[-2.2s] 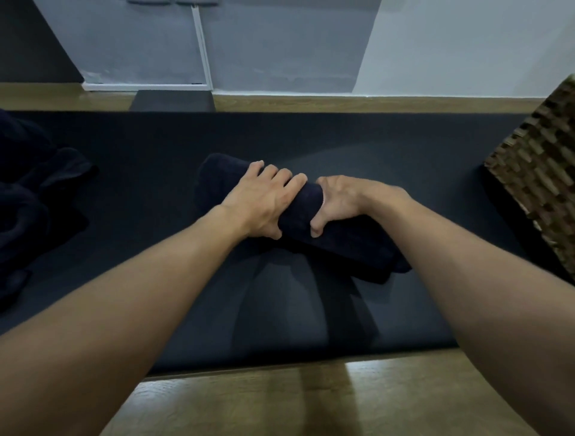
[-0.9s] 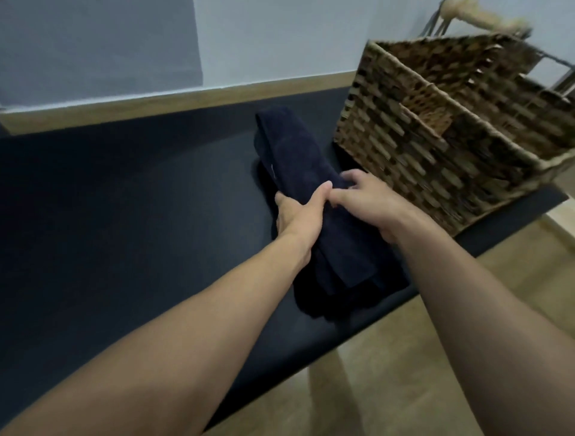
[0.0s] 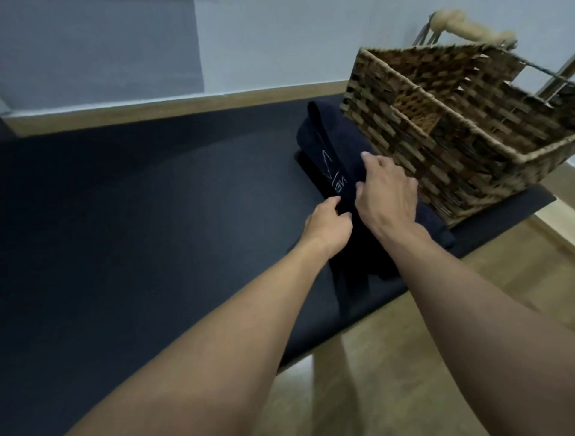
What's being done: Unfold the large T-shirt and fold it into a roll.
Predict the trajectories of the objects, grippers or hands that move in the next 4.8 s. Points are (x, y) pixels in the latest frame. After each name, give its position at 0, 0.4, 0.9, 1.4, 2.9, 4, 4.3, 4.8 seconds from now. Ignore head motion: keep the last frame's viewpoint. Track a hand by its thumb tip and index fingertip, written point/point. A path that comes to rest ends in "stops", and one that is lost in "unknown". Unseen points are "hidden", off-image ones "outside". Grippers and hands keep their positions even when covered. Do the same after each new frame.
left hand: (346, 211)/(335, 191) (215, 196)/(210, 167) outside unknown
right hand: (356, 182)/(363, 152) (219, 183)/(220, 146) outside outside outside outside unknown

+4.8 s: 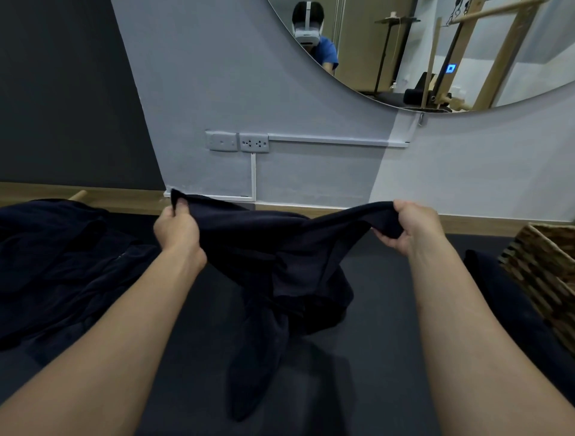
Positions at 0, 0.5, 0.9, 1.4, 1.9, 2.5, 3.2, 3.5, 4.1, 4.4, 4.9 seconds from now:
large navy towel with white logo: (287, 274) (290, 276) (286, 280) (285, 281) (262, 290) (261, 79) hidden hidden hidden hidden hidden
left hand: (181, 201)/(191, 212) (264, 175)/(270, 182) (294, 184)/(294, 187) (274, 214)/(264, 214) (131, 241)/(127, 242) (154, 21)/(165, 55) unknown
right hand: (392, 206)/(392, 203) (361, 218)/(351, 215) (310, 184)/(298, 187) (303, 182)/(314, 186) (371, 259)/(371, 272) (412, 49)/(394, 64) unknown

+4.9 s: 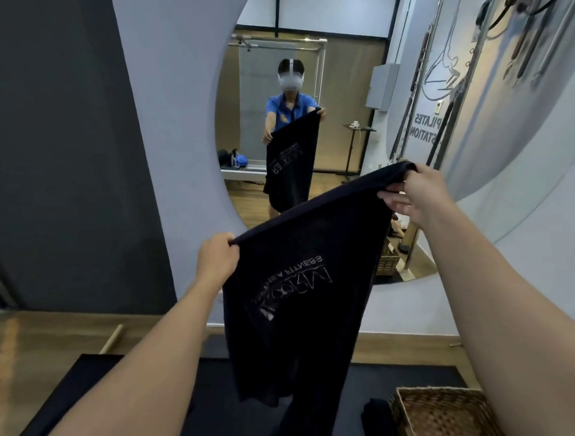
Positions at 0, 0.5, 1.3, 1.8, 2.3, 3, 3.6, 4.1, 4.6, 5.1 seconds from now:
large navy towel with white logo: (301, 310) (287, 330) (266, 349) (282, 343) (297, 358) (295, 346) (313, 216) (326, 270) outside outside
left hand: (226, 248)/(232, 257) (273, 208)/(281, 217) (268, 251)/(278, 252) (217, 268)/(231, 264) (231, 258)/(227, 256) (237, 240)/(241, 241) (227, 45)/(236, 49) (186, 94)/(185, 98) outside outside
right hand: (409, 177)/(393, 171) (385, 240)/(396, 241) (313, 262)/(313, 261) (342, 223)/(338, 218) (366, 250)/(365, 256) (353, 241)/(358, 246) (431, 68)/(435, 69) (532, 145)/(546, 143) outside outside

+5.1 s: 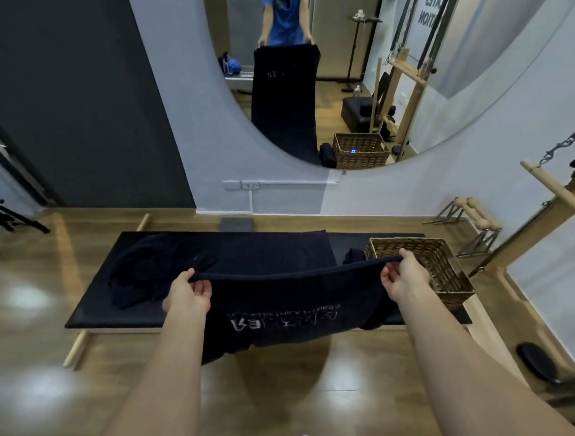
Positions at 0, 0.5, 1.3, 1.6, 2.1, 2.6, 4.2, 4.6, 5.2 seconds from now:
large navy towel with white logo: (283, 292) (296, 293) (289, 314) (284, 314) (284, 314) (285, 314) (281, 228) (279, 245) (275, 271)
left hand: (197, 266)/(193, 269) (229, 238)/(222, 239) (236, 259)/(242, 259) (261, 286)/(264, 286) (270, 367)/(270, 375) (256, 357)/(251, 359) unknown
right hand: (397, 249)/(393, 254) (357, 218)/(357, 221) (310, 241)/(307, 242) (305, 276)/(304, 278) (334, 346)/(335, 348) (337, 344)/(338, 343) (346, 221)/(351, 226) unknown

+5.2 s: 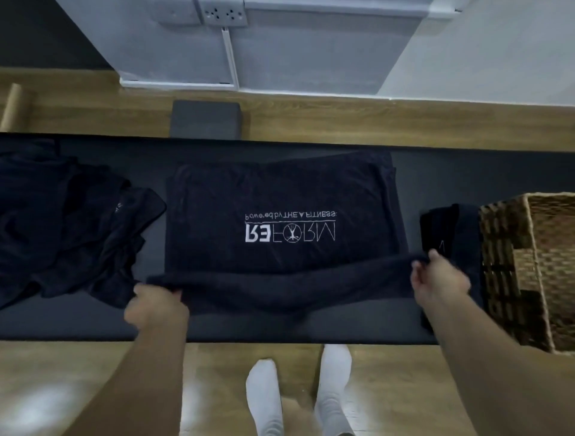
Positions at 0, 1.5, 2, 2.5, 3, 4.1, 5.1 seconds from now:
large navy towel with white logo: (286, 234) (275, 230) (274, 226) (300, 220) (283, 236) (280, 230) (282, 245)
left hand: (140, 263)/(144, 267) (195, 262)/(198, 271) (181, 203)/(174, 205) (283, 259)/(270, 267) (242, 326)/(236, 329) (230, 358)/(229, 334) (229, 322)/(224, 329)
right hand: (425, 246)/(422, 251) (306, 272)/(313, 277) (308, 188)/(320, 185) (354, 246)/(369, 239) (329, 322)/(336, 319) (359, 337)/(353, 320) (302, 345)/(292, 330)

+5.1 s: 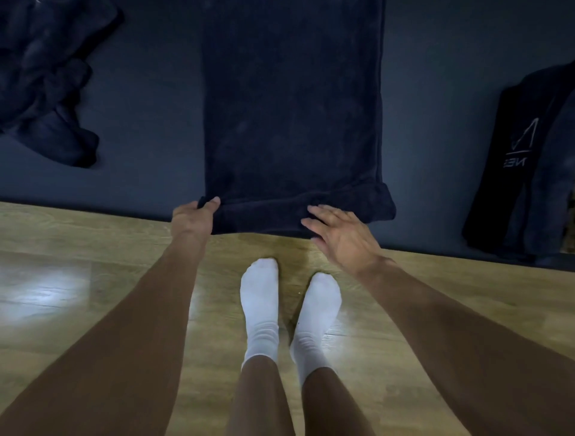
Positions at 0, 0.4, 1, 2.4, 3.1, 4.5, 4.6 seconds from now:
large navy towel with white logo: (294, 121) (293, 129) (294, 125) (295, 108) (299, 117) (304, 137) (304, 135)
left hand: (215, 195)/(208, 206) (200, 201)/(189, 206) (242, 216)/(256, 193) (249, 150)/(258, 145) (266, 167)/(272, 157) (270, 200)/(274, 169) (268, 200)/(272, 160)
right hand: (312, 235)/(299, 216) (346, 222)/(323, 192) (341, 207)/(333, 200) (325, 180)/(318, 144) (327, 194)/(318, 155) (335, 199)/(326, 161) (335, 190)/(323, 161)

